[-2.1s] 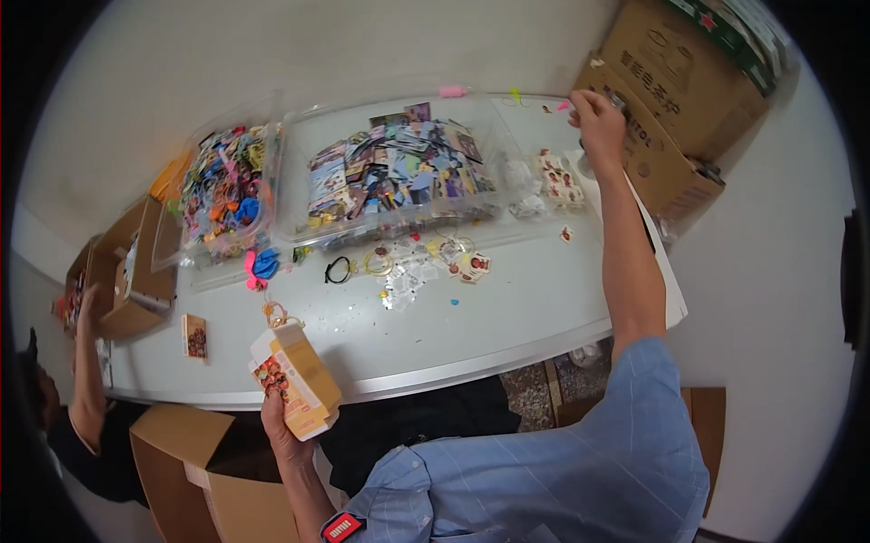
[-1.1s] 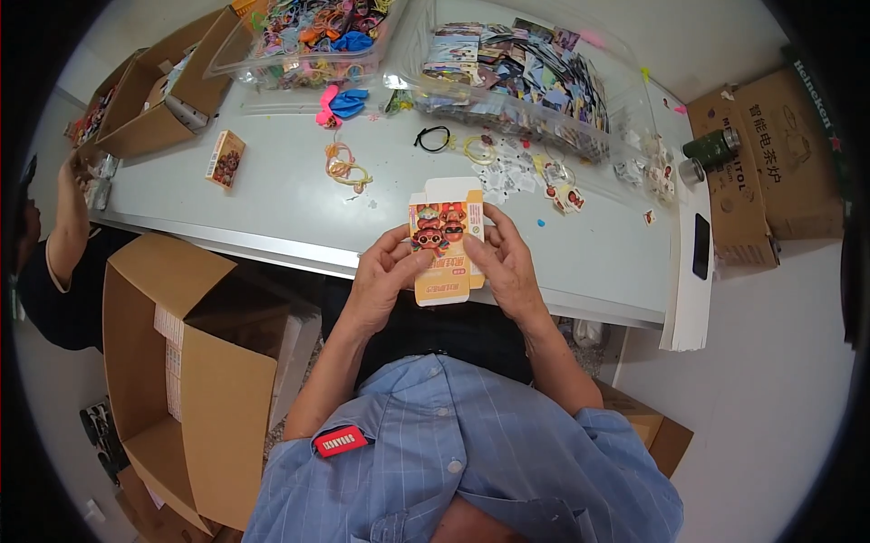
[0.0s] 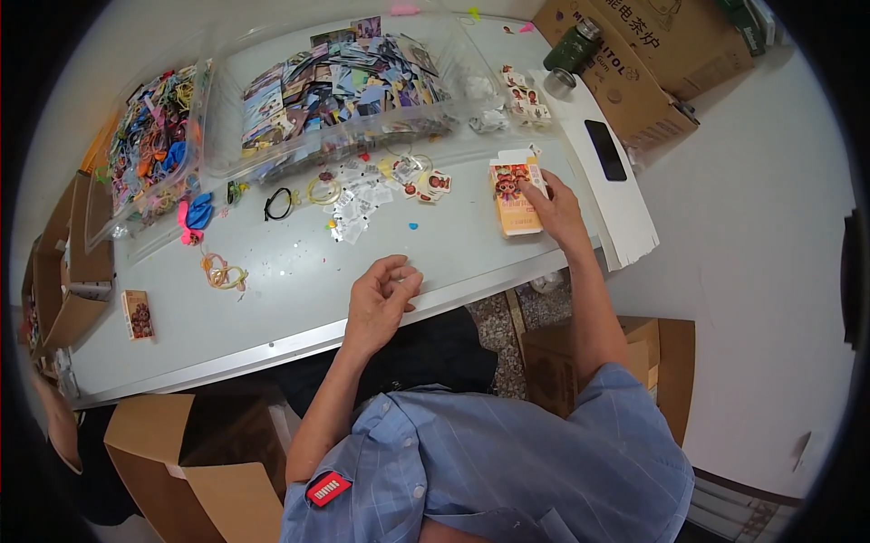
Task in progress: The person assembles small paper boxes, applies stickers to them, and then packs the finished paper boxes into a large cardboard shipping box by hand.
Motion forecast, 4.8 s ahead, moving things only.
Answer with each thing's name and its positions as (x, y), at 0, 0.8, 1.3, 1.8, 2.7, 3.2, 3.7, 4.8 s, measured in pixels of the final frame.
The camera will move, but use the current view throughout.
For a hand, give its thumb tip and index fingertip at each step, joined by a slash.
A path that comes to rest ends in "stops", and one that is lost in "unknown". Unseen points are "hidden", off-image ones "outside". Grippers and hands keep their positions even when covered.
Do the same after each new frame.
small orange printed paper box: hidden (512, 177) (349, 294) (331, 333) (341, 348) (323, 328) (318, 311) (372, 406)
left hand: (416, 277)/(408, 260) (404, 282)/(399, 257) (359, 329)/(364, 254) (332, 329)/(357, 292) (359, 360)/(350, 326) (339, 328)/(318, 309) (313, 317)/(282, 289) (350, 403)/(330, 377)
right hand: (524, 183)/(534, 171) (491, 198)/(549, 151) (348, 343)/(366, 242) (358, 325)/(343, 275) (342, 329)/(350, 317) (334, 319)/(330, 319) (336, 302)/(322, 260) (382, 386)/(377, 380)

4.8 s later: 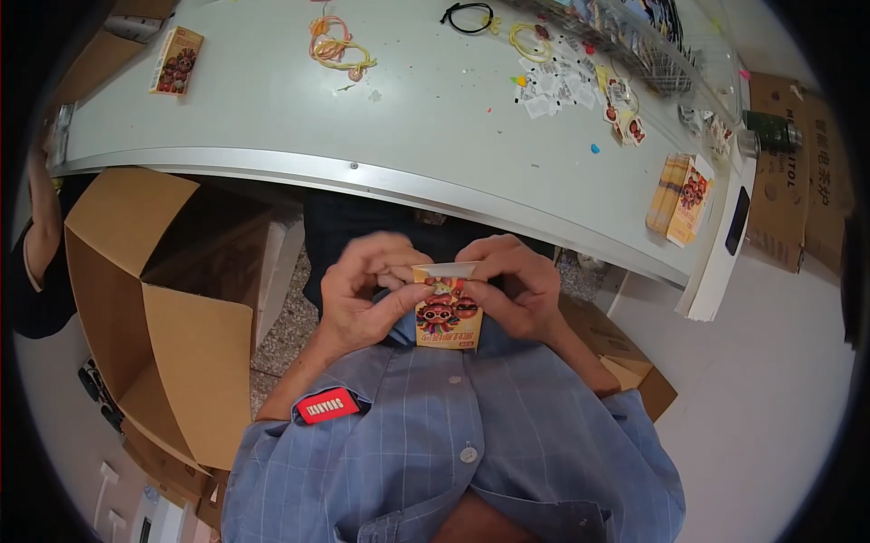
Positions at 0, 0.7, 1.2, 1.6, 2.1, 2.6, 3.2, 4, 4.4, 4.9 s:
small orange printed paper box: (447, 310) (445, 312) (445, 314) (446, 315) (457, 319) (453, 299) (454, 307) (456, 309) (448, 305) (451, 233)
left hand: (421, 291)/(417, 248) (426, 275)/(434, 268) (415, 287)/(431, 278) (421, 301)/(437, 285) (428, 295)/(441, 283) (430, 292)/(432, 248) (432, 298)/(441, 259) (427, 303)/(432, 272) (425, 295)/(429, 269) (416, 290)/(412, 289)
right hand: (470, 291)/(470, 282) (463, 277)/(449, 270) (466, 293)/(456, 279) (467, 295)/(458, 284) (460, 286)/(458, 284) (465, 262)/(459, 258) (462, 277)/(455, 264) (452, 277)/(441, 263) (460, 290)/(445, 265) (564, 193)/(509, 159)

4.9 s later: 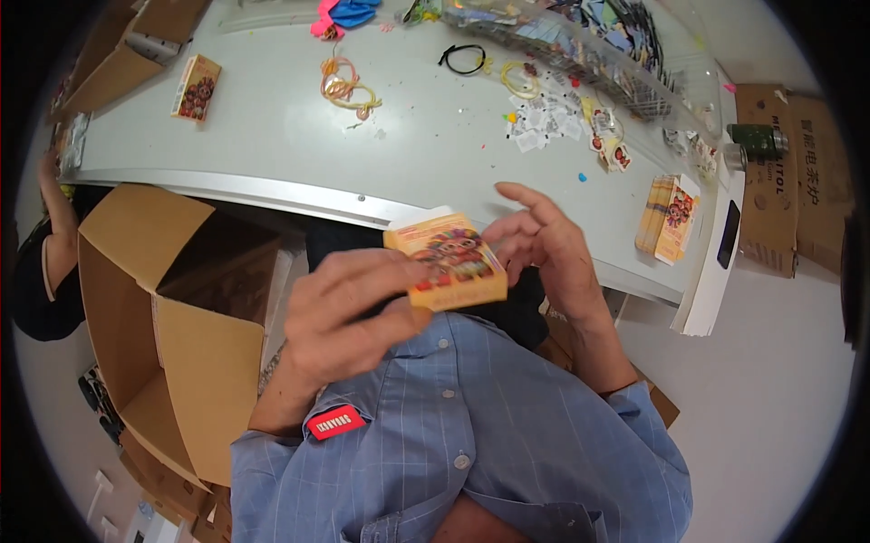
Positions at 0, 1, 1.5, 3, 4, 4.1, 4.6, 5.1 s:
small orange printed paper box: (447, 261) (439, 141) (444, 133) (454, 180) (429, 132) (427, 133) stops
dark picture card: hidden outside outside (456, 179) (429, 119) (428, 118) hidden hidden
left hand: (417, 312)/(414, 310) (425, 169)/(414, 142) (429, 165)/(416, 135) (422, 182)/(422, 153) (418, 163)/(408, 135) (418, 164)/(408, 136) stops
right hand: (548, 221)/(500, 193) (497, 15)/outside outside (456, 150)/(451, 152) (547, 84)/(545, 83) (550, 89)/(552, 81) (527, 154)/(538, 141) (628, 160)/(627, 157)

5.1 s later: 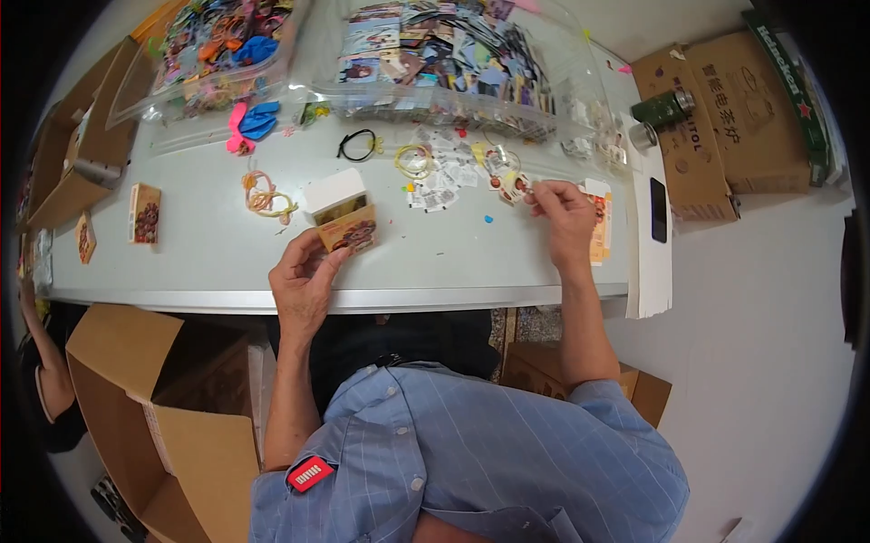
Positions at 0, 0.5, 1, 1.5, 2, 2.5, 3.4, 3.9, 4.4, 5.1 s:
small orange printed paper box: (345, 223) (368, 226) stops
small clear and white packet: hidden hidden (464, 195) (463, 199) (380, 213) hidden hidden hidden hidden hidden
left hand: (343, 252)/(329, 228) (357, 258)/(347, 232) (354, 255)/(342, 230) (353, 255)/(342, 230) (357, 256)/(347, 231) stops
right hand: (533, 189)/(531, 185) (391, 225)/(381, 212) (465, 205)/(471, 193) (470, 202)/(469, 195) (398, 220)/(392, 211) (529, 192)/(541, 177) (534, 181)/(537, 177) (511, 194)/(522, 180) (521, 187)/(524, 188) (390, 217)/(384, 209)

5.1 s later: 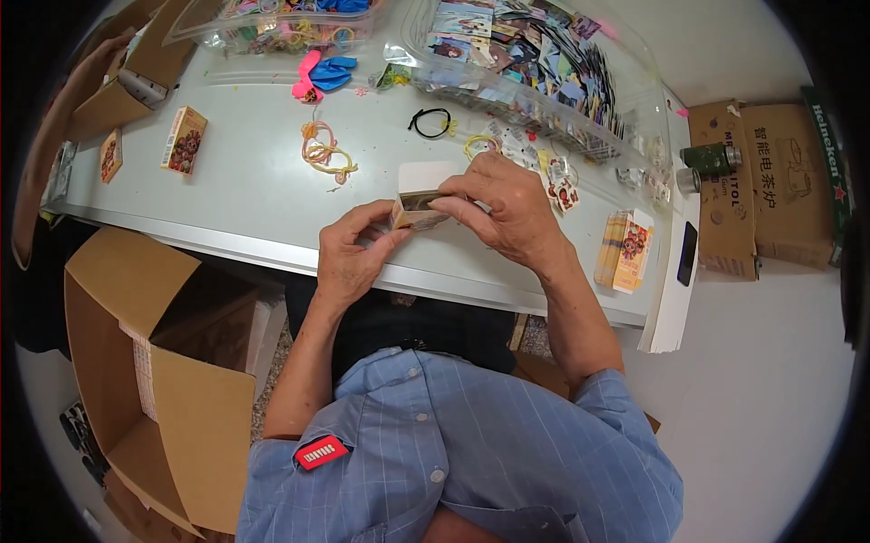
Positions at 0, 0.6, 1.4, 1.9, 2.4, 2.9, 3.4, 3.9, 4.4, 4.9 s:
black hair tie: (430, 124) (430, 124) (500, 147) (488, 153) (469, 164) (436, 166) (411, 200) (428, 206) (427, 201) hidden
yellow hair tie: (481, 147) (481, 147) (481, 147) (481, 148) (468, 168) (431, 196) (411, 200) (418, 214) (417, 203) (411, 209)
right hand: (451, 201)/(447, 191) (461, 147)/(463, 134) (496, 156)/(492, 146) (487, 143)/(487, 138) (484, 150)/(474, 151) (441, 186)/(439, 181) (444, 224)/(432, 206) (444, 257)/(443, 226) (461, 199)/(450, 181) (427, 245)/(421, 210)

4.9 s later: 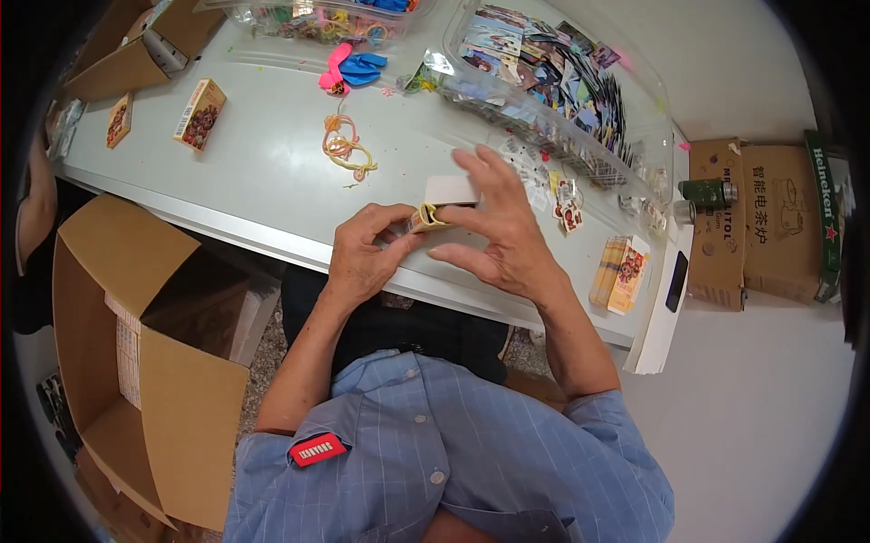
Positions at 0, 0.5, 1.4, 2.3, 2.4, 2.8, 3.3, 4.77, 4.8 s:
small orange printed paper box: (439, 213) (430, 221) (433, 213) (440, 215) (441, 215) (447, 226) (438, 240) (432, 257) (432, 257)
left hand: (418, 240)/(417, 213) (416, 240)/(416, 212) (419, 240)/(419, 214) (418, 240)/(417, 214) (417, 240)/(417, 214) (415, 248)/(417, 218) (417, 214)/(425, 208) (415, 250)/(425, 240) (415, 250)/(425, 240)
right hand: (441, 252)/(439, 216) (429, 240)/(423, 205) (446, 229)/(445, 216) (467, 226)/(458, 213) (480, 218)/(472, 202) (477, 222)/(468, 206) (461, 220)/(450, 206) (450, 261)/(450, 247) (449, 261)/(450, 246)

